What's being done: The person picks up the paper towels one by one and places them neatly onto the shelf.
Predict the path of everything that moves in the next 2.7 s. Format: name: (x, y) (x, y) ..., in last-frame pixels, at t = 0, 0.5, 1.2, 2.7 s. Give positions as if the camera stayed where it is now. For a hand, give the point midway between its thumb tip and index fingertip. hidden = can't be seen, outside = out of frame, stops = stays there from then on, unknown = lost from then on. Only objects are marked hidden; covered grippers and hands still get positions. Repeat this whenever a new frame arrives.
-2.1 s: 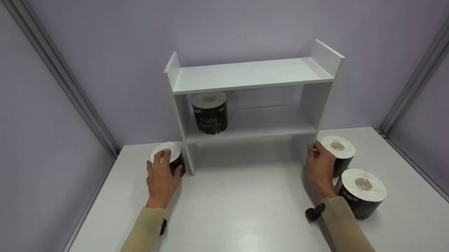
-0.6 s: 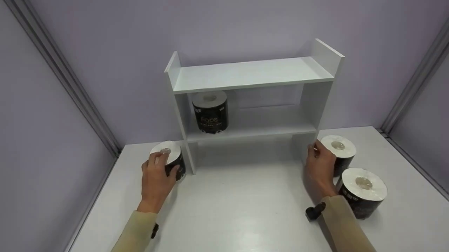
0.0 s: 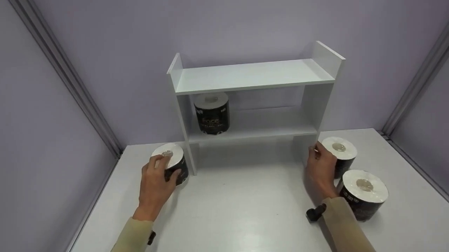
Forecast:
paper roll in black wrapper: (170, 165) (172, 166) (175, 171) (190, 168)
left hand: (177, 162) (176, 166) (180, 172) (194, 169)

